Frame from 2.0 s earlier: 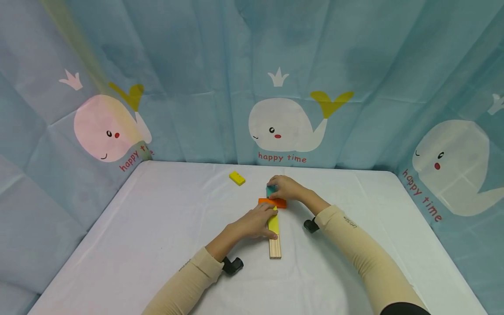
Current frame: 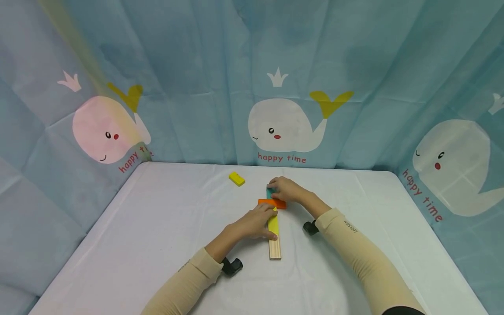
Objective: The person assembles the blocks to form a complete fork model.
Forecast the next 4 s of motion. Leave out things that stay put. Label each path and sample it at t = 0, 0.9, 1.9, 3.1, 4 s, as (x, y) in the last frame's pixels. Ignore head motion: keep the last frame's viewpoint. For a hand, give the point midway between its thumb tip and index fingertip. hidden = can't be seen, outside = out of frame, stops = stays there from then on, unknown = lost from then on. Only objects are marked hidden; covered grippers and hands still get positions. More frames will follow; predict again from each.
left hand: (273, 228) (273, 228) (256, 207) (234, 182) (232, 180)
right hand: (264, 192) (265, 195) (270, 210) (267, 225) (268, 223)

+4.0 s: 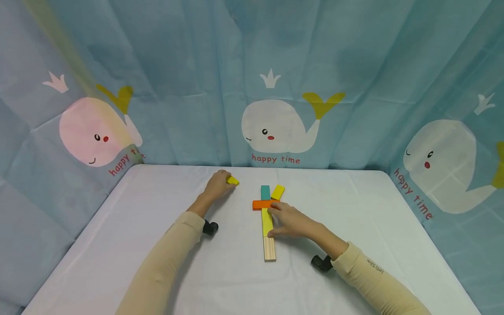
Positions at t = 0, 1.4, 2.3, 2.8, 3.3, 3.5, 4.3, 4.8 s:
short yellow block: (232, 180) (232, 180) (239, 183) (245, 186) (250, 189) (251, 190) stops
left hand: (226, 181) (227, 181) (236, 184) (242, 187) (248, 190) (250, 192) stops

